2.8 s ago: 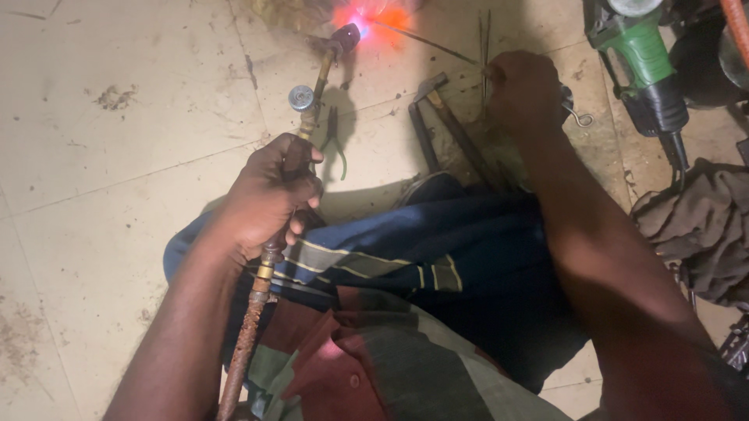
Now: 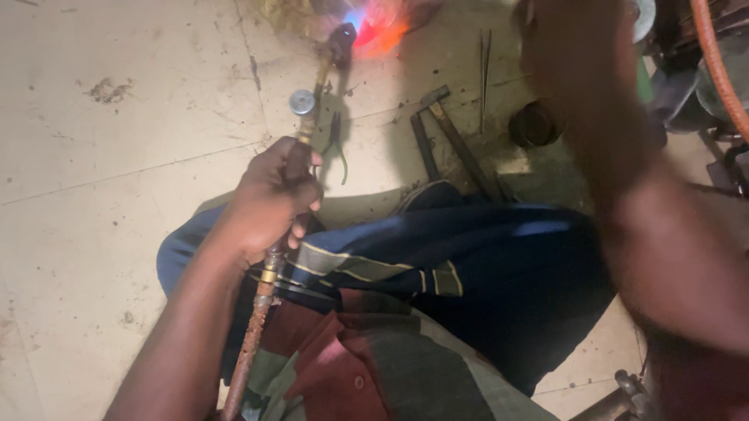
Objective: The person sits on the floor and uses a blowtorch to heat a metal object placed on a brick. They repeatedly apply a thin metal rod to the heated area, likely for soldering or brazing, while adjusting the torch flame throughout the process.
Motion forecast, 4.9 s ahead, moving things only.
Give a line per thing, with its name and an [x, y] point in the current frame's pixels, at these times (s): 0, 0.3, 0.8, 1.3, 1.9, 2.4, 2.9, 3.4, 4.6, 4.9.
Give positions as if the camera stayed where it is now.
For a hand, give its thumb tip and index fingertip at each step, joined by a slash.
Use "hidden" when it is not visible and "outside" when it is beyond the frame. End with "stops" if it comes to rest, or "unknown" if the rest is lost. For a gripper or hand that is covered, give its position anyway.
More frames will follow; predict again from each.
brass blowtorch with hose: [305, 126] [307, 131] [324, 145] [324, 144] [325, 144] [325, 143] [323, 143] [324, 145] [315, 177] [328, 142]
thin metal brazing rod: hidden [424, 144] [423, 94] [425, 101] [425, 103] [427, 102] [428, 100] [427, 99] [413, 134] [416, 152]
left hand: [318, 192]/[319, 162] [319, 198]/[319, 169] [333, 208]/[333, 181] [332, 207]/[333, 180] [332, 209]/[334, 181] [332, 207]/[333, 181] [330, 208]/[332, 180] [331, 208]/[333, 181] [324, 235]/[329, 201] [329, 226]/[327, 212]
right hand: [533, 20]/[527, 15] [461, 198]/[459, 182] [445, 138]/[446, 127] [446, 141]/[444, 130] [444, 138]/[443, 132] [450, 136]/[444, 127] [451, 136]/[445, 120] [450, 138]/[443, 123] [404, 183]/[417, 144] [305, 165]/[303, 126]

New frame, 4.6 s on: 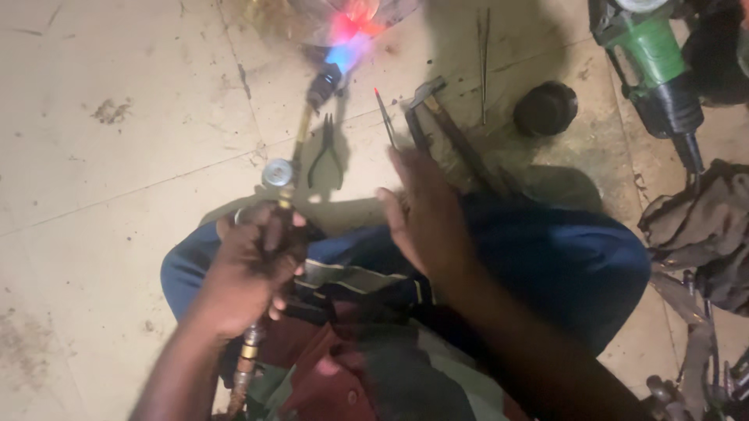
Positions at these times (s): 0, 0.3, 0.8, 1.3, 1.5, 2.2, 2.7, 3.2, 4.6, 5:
brass blowtorch with hose: [284, 196] [292, 161] [260, 181] [240, 192] [222, 201] [200, 210] [206, 215] [237, 191] [247, 170] [258, 166]
thin metal brazing rod: [392, 138] [396, 158] [396, 158] [396, 158] [396, 158] [396, 158] [396, 158] [396, 158] [506, 54] [489, 43]
left hand: [298, 257]/[302, 220] [303, 247]/[300, 232] [285, 259]/[274, 215] [275, 259]/[246, 228] [258, 256]/[224, 218] [230, 265]/[212, 240] [242, 253]/[228, 226] [266, 233]/[258, 212] [278, 213]/[269, 190] [283, 217]/[277, 188]
right hand: [383, 194]/[394, 152] [264, 191]/[254, 152] [265, 211]/[259, 175] [230, 211]/[240, 171] [209, 244]/[212, 195] [206, 224]/[216, 182] [230, 211]/[216, 186] [304, 173]/[314, 157] [493, 87]/[492, 71] [502, 108]/[509, 94]

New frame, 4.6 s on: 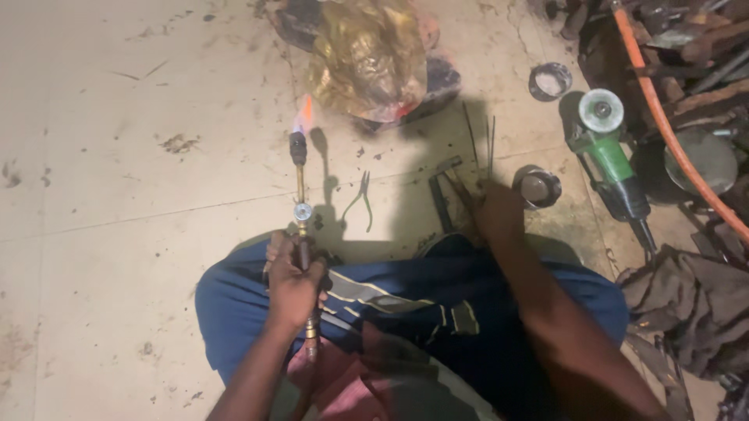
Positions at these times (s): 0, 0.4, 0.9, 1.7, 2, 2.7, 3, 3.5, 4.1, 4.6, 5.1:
brass blowtorch with hose: [303, 225] [311, 223] [335, 219] [369, 191] [368, 193] [367, 188] [368, 186] [372, 187] [370, 186] [362, 185] [362, 186]
thin metal brazing rod: [490, 173] [477, 165] [458, 160] stops
left hand: [321, 261]/[315, 242] [324, 266]/[321, 242] [343, 261]/[343, 243] [374, 237]/[374, 215] [375, 235]/[373, 217] [375, 232]/[373, 214] [375, 227]/[374, 207] [375, 228]/[375, 207] [375, 229]/[374, 204] [373, 224]/[366, 201] [370, 231]/[370, 208]
right hand: [479, 193]/[479, 183] [483, 209]/[488, 200] [329, 232]/[344, 210] [364, 186]/[367, 174] [362, 190]/[365, 172] [360, 188]/[360, 166] [358, 179]/[364, 168] [365, 174]/[372, 164] [364, 180]/[368, 166] [344, 184]/[367, 180] [348, 178]/[365, 180]

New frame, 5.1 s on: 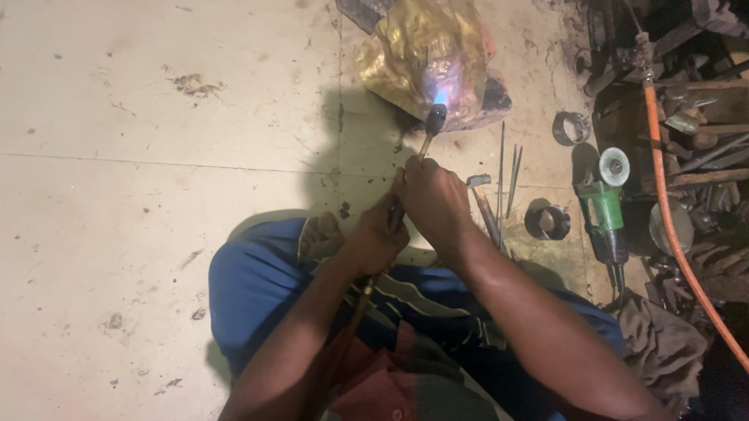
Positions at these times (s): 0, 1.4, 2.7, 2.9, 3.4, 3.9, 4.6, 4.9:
brass blowtorch with hose: [407, 184] [402, 186] [396, 194] [395, 194] [361, 184] [347, 182] [379, 196] [387, 189]
green-handled pliers: hidden [482, 239] [416, 173] [425, 156] [426, 156] [470, 159] [460, 144] [481, 223]
embossed brass sheet mask: [425, 56] [425, 56] [425, 56] [425, 56] [436, 77] [437, 83] [402, 91] [406, 93]
left hand: [404, 229]/[405, 208] [401, 229]/[401, 210] [402, 234]/[401, 214] [399, 234]/[400, 214] [377, 222]/[374, 195] [370, 225]/[361, 199] [387, 235]/[385, 216] [391, 231]/[392, 212]
right hand: [399, 172]/[411, 178] [475, 249]/[484, 249] [420, 179]/[411, 183] [420, 160]/[419, 165] [425, 161]/[429, 168] [472, 165]/[477, 176] [468, 152]/[475, 158] [494, 236]/[492, 237]

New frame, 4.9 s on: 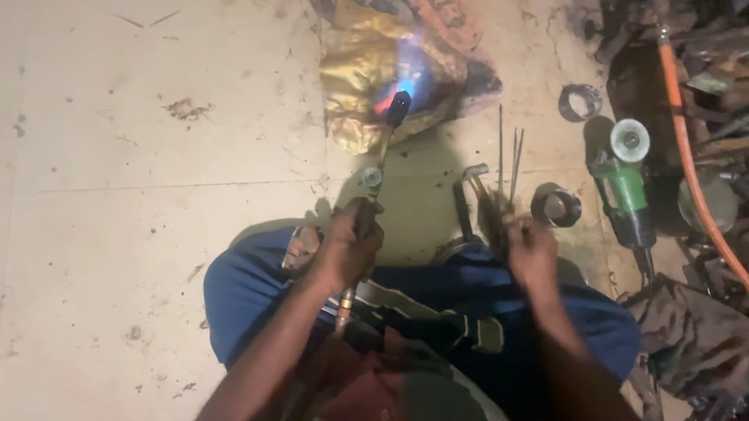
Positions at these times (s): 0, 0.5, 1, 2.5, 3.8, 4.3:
brass blowtorch with hose: [372, 191] [393, 176] [404, 183] [401, 202] [385, 191] [387, 188]
green-handled pliers: [497, 210] [479, 250] [456, 236] [515, 231] stops
left hand: [379, 233]/[381, 213] [396, 236]/[399, 205] [406, 245]/[404, 213] [399, 251]/[400, 229] [391, 244]/[385, 219] [393, 242]/[386, 214]
right hand: [511, 225]/[511, 226] [475, 257]/[478, 251] [453, 247]/[457, 244] [421, 230]/[438, 188] [413, 246]/[417, 232] [416, 247]/[416, 238]

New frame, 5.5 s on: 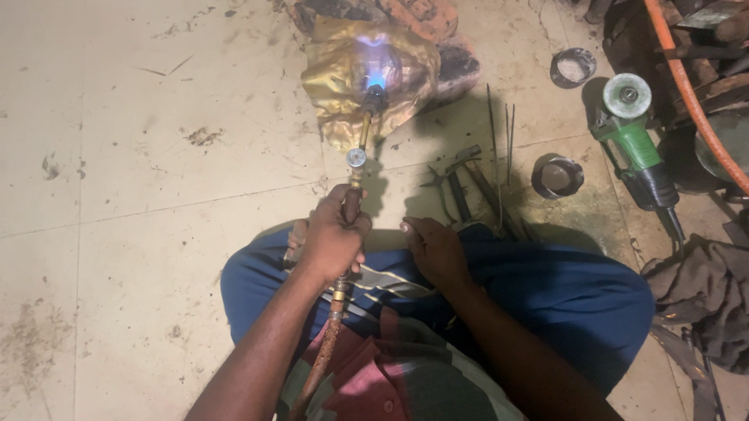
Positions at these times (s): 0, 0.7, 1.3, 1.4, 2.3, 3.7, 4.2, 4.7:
brass blowtorch with hose: [356, 172] [354, 170] [354, 170] [354, 170] [348, 169] [345, 162] stops
left hand: [365, 220]/[363, 197] [365, 219]/[361, 195] [364, 217]/[362, 193] [365, 217]/[362, 194] [357, 218]/[355, 194] [355, 210]/[356, 189] stops

